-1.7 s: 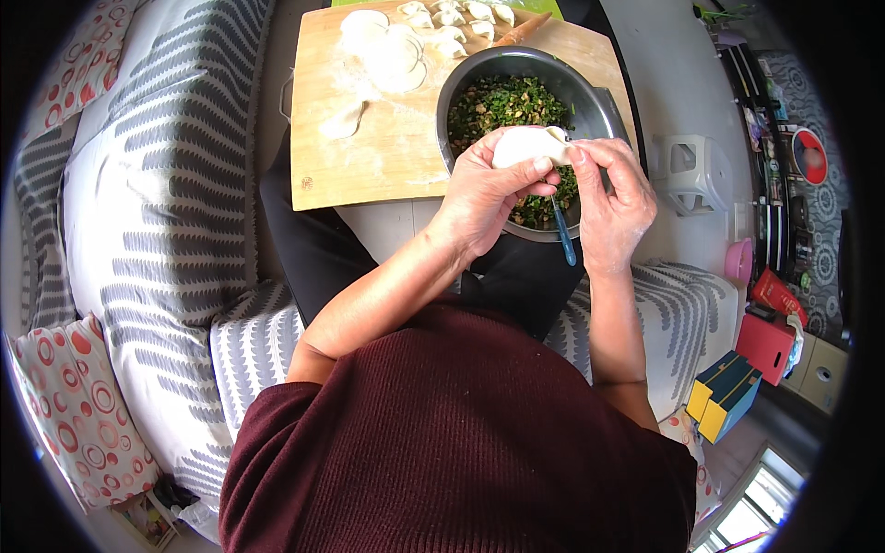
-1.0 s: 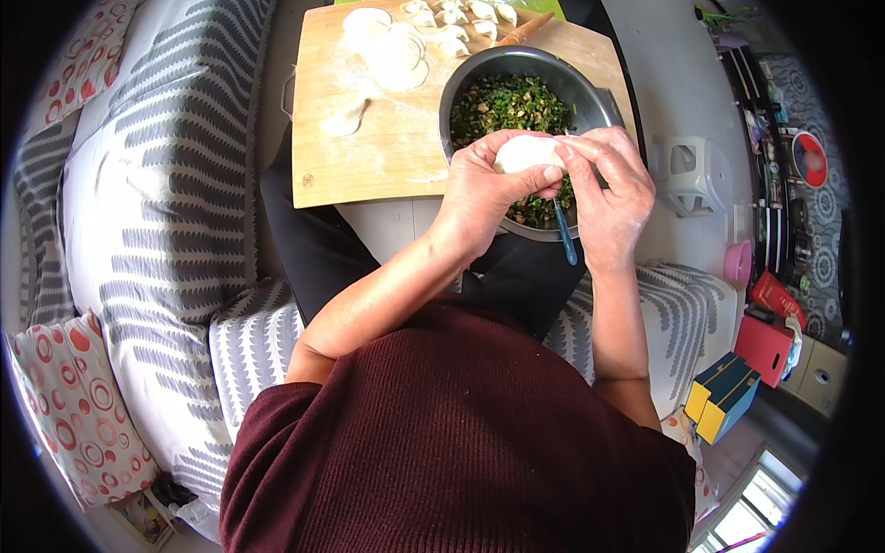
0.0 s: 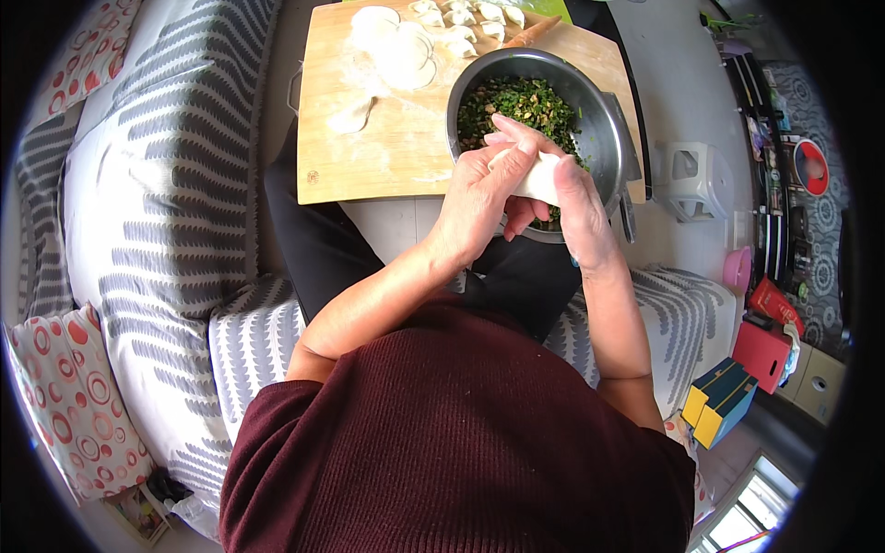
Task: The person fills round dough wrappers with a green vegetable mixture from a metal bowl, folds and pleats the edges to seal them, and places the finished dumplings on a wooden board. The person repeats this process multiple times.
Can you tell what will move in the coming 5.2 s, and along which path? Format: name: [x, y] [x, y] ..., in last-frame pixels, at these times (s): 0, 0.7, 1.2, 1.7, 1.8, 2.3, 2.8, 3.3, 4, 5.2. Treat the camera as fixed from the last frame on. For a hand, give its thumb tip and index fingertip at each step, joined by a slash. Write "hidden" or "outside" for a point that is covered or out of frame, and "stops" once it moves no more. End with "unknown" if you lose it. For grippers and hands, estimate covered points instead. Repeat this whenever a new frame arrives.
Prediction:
white dumpling: [539, 177] [528, 208] [488, 157] [432, 61] [421, 24] [352, 12] [334, 19] stops
dumpling dough wrapper: [351, 115] [351, 115] [351, 115] [351, 115] [351, 115] [364, 118] [360, 105] [382, 94] [452, 114] [495, 169]
left hand: [523, 131]/[548, 174] [524, 150]/[547, 200] [437, 100]/[508, 131] [367, 102]/[417, 107] [366, 105]/[384, 108] [361, 131]/[350, 118] [351, 103]/[358, 96] [360, 93]/[404, 85] [430, 117]/[471, 115] [498, 159]/[500, 149]
right hand: [566, 156]/[503, 129] [534, 170]/[508, 136] [486, 131]/[471, 130] [434, 53]/[434, 51] [424, 14]/[427, 15] [352, 7]/[357, 6] [344, 13]/[347, 11] [405, 97]/[403, 84] [456, 145]/[469, 133] [561, 174]/[568, 167]

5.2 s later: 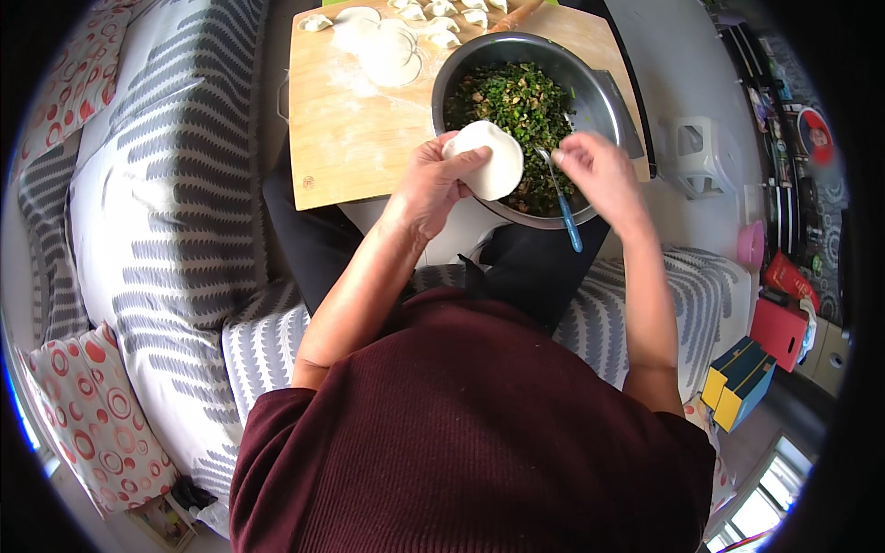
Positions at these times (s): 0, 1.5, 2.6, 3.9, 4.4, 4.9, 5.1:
dumpling dough wrapper: [485, 159] [501, 137] [502, 121] [488, 130] [500, 133] stops
blue-handled metal spoon: [559, 198] [602, 163] [529, 151] [580, 173] [590, 160] [534, 160] [537, 154]
left hand: [487, 148]/[489, 138] [478, 118]/[499, 115] [465, 101]/[498, 99] [454, 106]/[486, 102] [466, 109]/[500, 107] [468, 101]/[505, 100] [464, 102]/[502, 99]
right hand: [556, 158]/[564, 150] [609, 163]/[597, 158] [544, 190]/[536, 163] [588, 181]/[581, 175] [608, 171]/[596, 161] [542, 195]/[540, 173] [547, 190]/[546, 166]

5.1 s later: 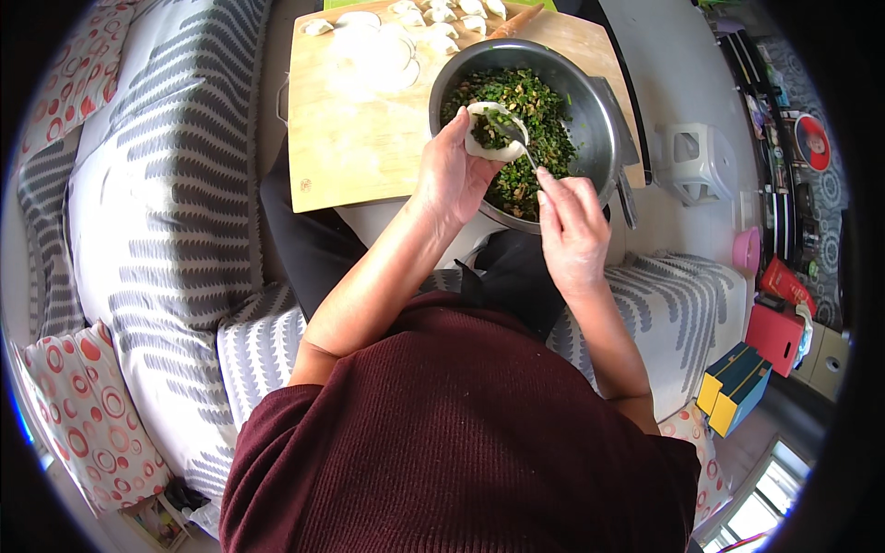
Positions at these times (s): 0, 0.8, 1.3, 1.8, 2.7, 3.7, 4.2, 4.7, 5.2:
dumpling dough wrapper: [495, 131] [502, 155] [509, 164] [509, 169] [524, 172] [522, 157] [522, 153] [522, 163] [526, 167]
blue-handled metal spoon: [531, 159] [556, 203] [547, 208] stops
left hand: [460, 107]/[497, 104] [480, 125]/[505, 128] [490, 133]/[517, 139] [506, 144]/[527, 150] [515, 147]/[544, 159] [489, 128]/[534, 144] [525, 159]/[539, 147] [530, 165]/[543, 156] [533, 170]/[541, 158]
right hand: [542, 194]/[541, 171] [561, 170]/[559, 151] [553, 171]/[552, 158] [532, 193]/[539, 183] [541, 158]/[545, 155] [536, 145]/[537, 145] [533, 145]/[529, 123] [524, 154]/[528, 145] [530, 145]/[531, 141]

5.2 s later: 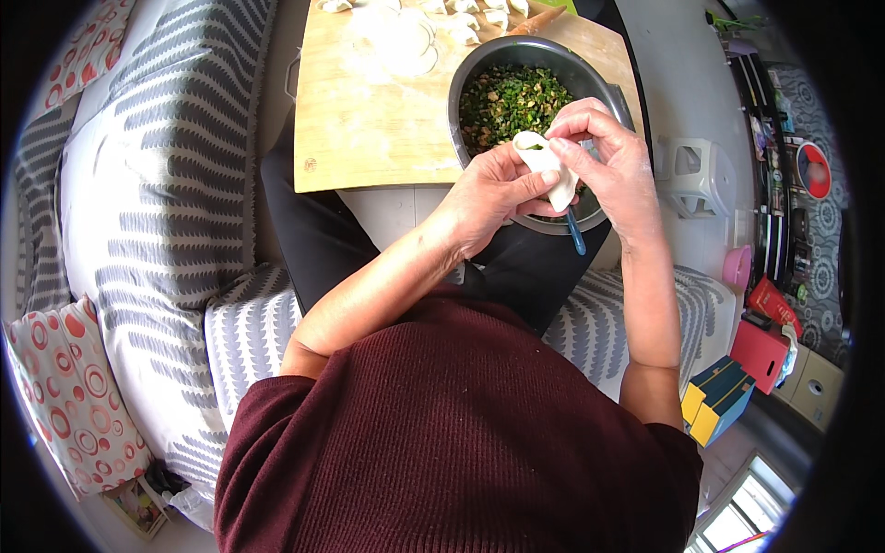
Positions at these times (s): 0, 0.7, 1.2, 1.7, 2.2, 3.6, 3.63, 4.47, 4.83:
dumpling dough wrapper: [546, 166] [544, 164] [540, 163] [536, 161] [537, 167] [543, 147] stops
left hand: [554, 170]/[561, 159] [550, 169]/[559, 155] [551, 167]/[556, 158] [551, 171]/[559, 161] [547, 168]/[559, 168] [543, 163]/[541, 135] stops
right hand: [553, 145]/[554, 141] [556, 156]/[548, 137] [553, 151]/[547, 141] [536, 148]/[528, 136] [532, 146]/[530, 138] [567, 169]/[584, 150] [567, 169]/[583, 151] [582, 158]/[586, 141] [575, 153]/[581, 139]

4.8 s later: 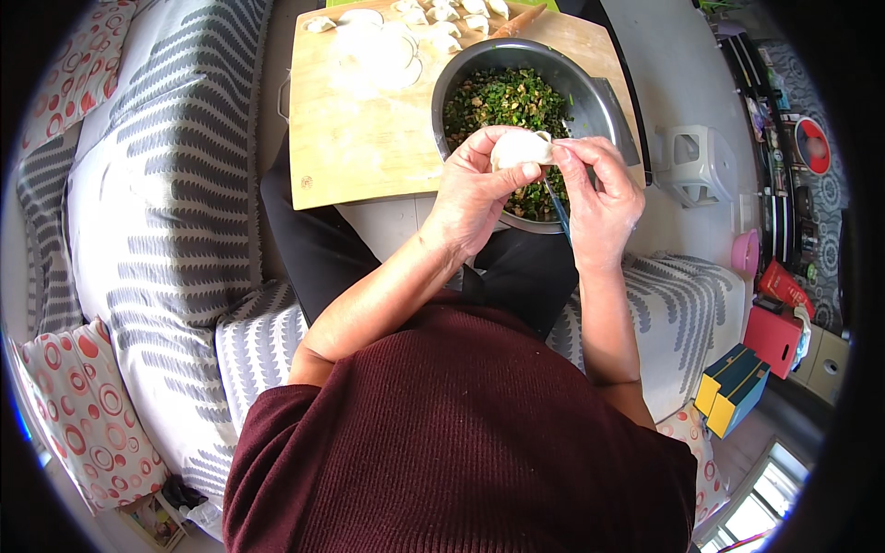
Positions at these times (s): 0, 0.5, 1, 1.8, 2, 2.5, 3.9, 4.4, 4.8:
dumpling dough wrapper: [523, 149] [521, 156] [521, 162] [515, 167] [521, 176] [507, 188] [333, 6] [322, 13] [322, 13]
left hand: [532, 168]/[524, 133] [534, 169]/[528, 138] [530, 170]/[530, 140] [487, 126]/[524, 170] [507, 131]/[532, 192] [496, 128]/[525, 192] [354, 137]/[365, 130] stops
right hand: [556, 150]/[560, 135] [548, 150]/[550, 132] [548, 143]/[545, 141] [553, 144]/[483, 124] [556, 147]/[480, 136] [517, 157]/[490, 131] [341, 3]/[347, 2] [348, 16]/[353, 11] [403, 43]/[405, 37]

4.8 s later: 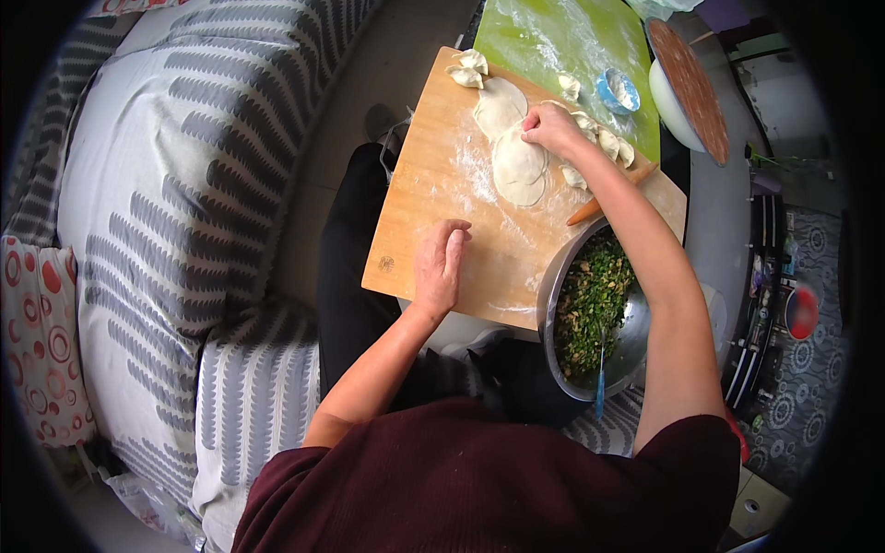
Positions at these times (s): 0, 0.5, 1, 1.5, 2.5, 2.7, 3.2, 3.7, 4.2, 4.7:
round dough wrapper: [519, 152] [519, 160] [571, 218] [606, 296] [569, 320] [567, 318] [573, 324] [593, 334] [617, 330] [618, 330]
blue-handled metal spoon: [602, 365] [602, 365] [602, 365] [602, 365] [644, 348] [634, 332] [625, 345] [644, 354] [621, 351] [617, 353]
left hand: [458, 233]/[466, 229] [458, 231]/[466, 229] [474, 201]/[513, 191] [559, 257]/[559, 235] [556, 293]/[562, 269] [551, 292]/[558, 269] [557, 294]/[561, 271] [578, 290]/[591, 284] [596, 278]/[616, 281] [589, 274]/[615, 279]
right hand: [524, 137]/[528, 130] [530, 145]/[531, 140] [577, 174]/[566, 152] [620, 261]/[617, 239] [640, 349]/[643, 338] [635, 333]/[636, 327] [629, 346]/[622, 339] [648, 356]/[639, 347] [615, 361]/[625, 345] [600, 377]/[619, 356]

